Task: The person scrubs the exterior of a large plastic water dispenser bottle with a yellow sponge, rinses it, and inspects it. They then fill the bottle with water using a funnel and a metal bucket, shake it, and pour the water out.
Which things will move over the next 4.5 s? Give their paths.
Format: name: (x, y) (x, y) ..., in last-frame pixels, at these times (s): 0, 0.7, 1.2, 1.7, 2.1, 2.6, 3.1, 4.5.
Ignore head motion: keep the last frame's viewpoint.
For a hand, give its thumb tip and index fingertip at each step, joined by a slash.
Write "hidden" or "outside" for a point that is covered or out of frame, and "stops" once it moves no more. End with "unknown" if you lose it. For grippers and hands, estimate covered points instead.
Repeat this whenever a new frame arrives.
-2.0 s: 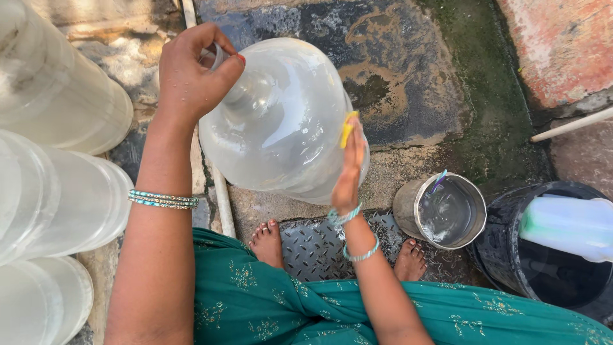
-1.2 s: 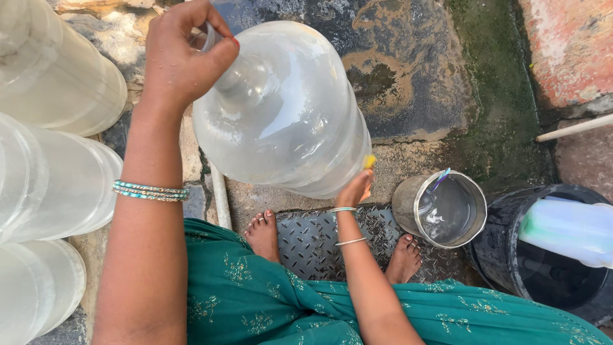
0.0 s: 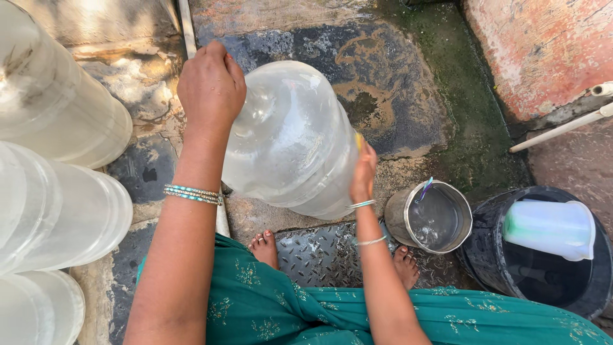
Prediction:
large clear plastic water bottle: (289, 139) (300, 131) (298, 130) (301, 127) (303, 126) (305, 124) (306, 133) (313, 128)
yellow sponge: (359, 142) (348, 124) (375, 159) (379, 169) (313, 144) (340, 150) (348, 90) (332, 176)
left hand: (226, 55)/(223, 59) (222, 54)/(218, 61) (217, 55)/(214, 62) (217, 54)/(215, 60) (223, 50)/(219, 57) (227, 49)/(223, 53) (274, 65)/(260, 63) (285, 66)/(269, 62)
right hand: (373, 150)/(364, 134) (350, 169)/(342, 133) (377, 163)/(378, 152) (382, 175)/(380, 160) (311, 207)/(319, 158) (320, 196)/(348, 159) (364, 110)/(352, 85) (293, 213)/(320, 175)

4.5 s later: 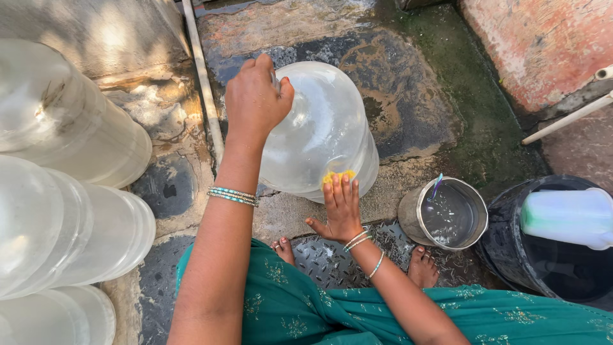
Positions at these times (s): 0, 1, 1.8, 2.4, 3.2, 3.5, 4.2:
large clear plastic water bottle: (315, 133) (301, 130) (292, 125) (301, 136) (301, 137) (302, 139) (304, 129)
yellow sponge: (338, 178) (369, 158) (345, 151) (323, 143) (432, 217) (418, 181) hidden
left hand: (285, 79)/(270, 77) (258, 83)/(248, 83) (216, 81)/(210, 82) (222, 84)/(210, 85) (230, 81)/(219, 79) (231, 82)/(219, 81) (238, 76)/(228, 81)
right hand: (304, 217)/(326, 178) (382, 166)/(372, 152) (396, 181)/(358, 181) (310, 195)/(322, 152) (434, 215)/(441, 211) (419, 179)/(423, 180) (396, 187)/(372, 180)

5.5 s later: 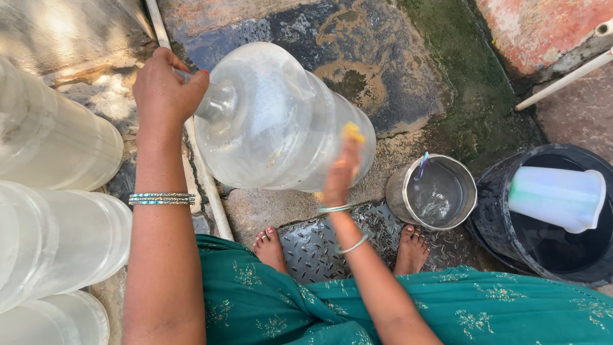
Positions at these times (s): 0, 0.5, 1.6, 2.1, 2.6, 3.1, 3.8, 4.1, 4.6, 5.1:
large clear plastic water bottle: (281, 121) (279, 115) (276, 121) (272, 115) (278, 126) (281, 127) (278, 132) (279, 132) (282, 143) (284, 138)
yellow sponge: (353, 133) (373, 160) (368, 149) (348, 136) (332, 127) (312, 116) (302, 120) (281, 61) (257, 56) (270, 164)
left hand: (203, 77)/(181, 75) (202, 76)/(181, 73) (200, 73)/(183, 72) (186, 72)/(169, 73) (194, 72)/(175, 72) (205, 70)/(181, 62) (217, 72)/(207, 76) (215, 71)/(208, 74) (237, 78)/(229, 77) (222, 80)/(212, 78)
right hand: (337, 164)/(350, 137) (376, 165)/(372, 157) (370, 149)/(369, 140) (323, 166)/(345, 139) (395, 169)/(360, 165) (319, 163)/(319, 121) (286, 167)/(285, 123) (272, 93)/(265, 67) (262, 47)/(258, 57) (254, 229)/(260, 165)

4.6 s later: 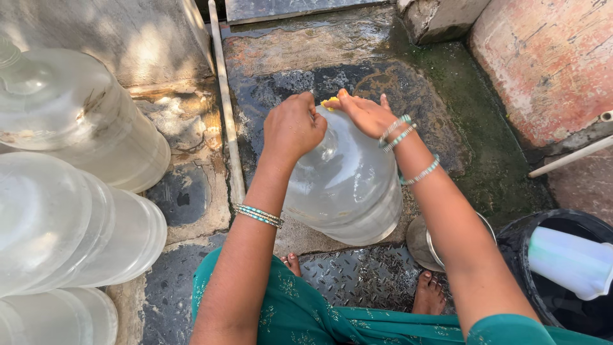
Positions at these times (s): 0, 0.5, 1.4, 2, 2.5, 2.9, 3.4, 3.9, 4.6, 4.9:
large clear plastic water bottle: (342, 174) (341, 172) (330, 154) (328, 166) (334, 167) (335, 168) (336, 171) (333, 170) (331, 161) (327, 158)
yellow sponge: (331, 102) (333, 190) (373, 180) (402, 205) (436, 213) (467, 221) (351, 169) (375, 160) (387, 172) (365, 176)
left hand: (316, 116)/(309, 114) (302, 115)/(293, 112) (269, 108)/(261, 109) (263, 105)/(250, 110) (280, 114)/(261, 112) (275, 118)/(257, 114) (274, 120)/(254, 117) (269, 119)/(256, 118) (264, 115)/(259, 115) (259, 113)/(252, 115)
right hand: (340, 96)/(329, 102) (311, 246)/(323, 190) (348, 216)/(367, 182) (404, 204)/(404, 202) (445, 248)/(453, 242) (479, 218)/(476, 217) (351, 205)/(356, 172) (385, 177)/(387, 163) (381, 198)/(388, 175) (346, 217)/(360, 179)

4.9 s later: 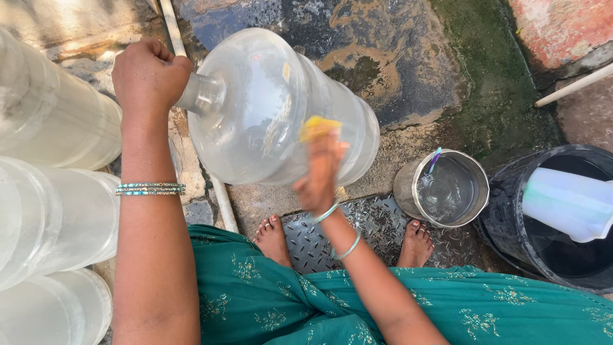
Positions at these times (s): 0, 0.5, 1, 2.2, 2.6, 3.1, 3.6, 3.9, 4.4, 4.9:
large clear plastic water bottle: (278, 110) (283, 117) (293, 131) (293, 131) (290, 129) (291, 125) (290, 134) (286, 135) (317, 132) (308, 123)
yellow sponge: (320, 129) (311, 115) (300, 98) (349, 125) (391, 149) (370, 130) (372, 119) (304, 127) (345, 117) hidden
left hand: (177, 65)/(170, 68) (175, 65)/(165, 68) (196, 77)/(182, 81) (184, 80)/(175, 91) (181, 76)/(170, 90) (184, 75)/(172, 80) (201, 74)/(191, 73) (220, 68)/(211, 66) (311, 68)/(294, 63) (321, 90)/(298, 66)
right hand: (300, 182)/(316, 133) (415, 157)/(372, 155) (310, 157)/(308, 111) (335, 156)/(343, 121) (380, 153)/(395, 139) (358, 150)/(369, 134) (367, 127)/(371, 113) (269, 183)/(284, 127) (314, 168)/(330, 122) (253, 178)/(257, 132)

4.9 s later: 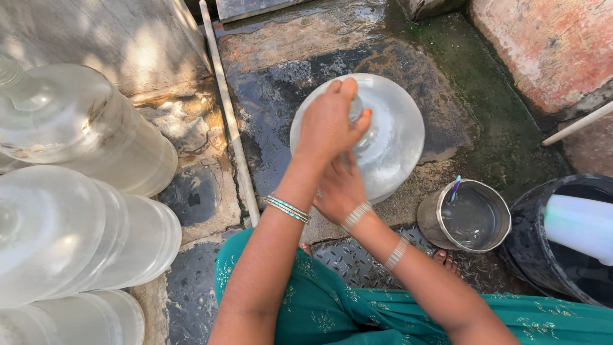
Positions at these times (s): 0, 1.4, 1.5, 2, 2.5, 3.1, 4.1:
large clear plastic water bottle: (358, 139) (359, 159) (360, 161) (346, 157) (346, 147) (332, 138) (310, 135)
yellow sponge: hidden (322, 137) (316, 149) (385, 137) (358, 179) (358, 158) hidden
left hand: (370, 114)/(353, 97) (399, 117)/(392, 100) (388, 107)/(378, 92) (324, 94)/(319, 88) (316, 80)/(308, 79) (289, 79)/(285, 81) (246, 88)/(241, 86)
right hand: (303, 191)/(309, 153) (295, 184)/(320, 135) (305, 198)/(314, 151) (398, 180)/(387, 137) (332, 228)/(350, 179) (334, 205)/(357, 161) (394, 175)/(378, 176)

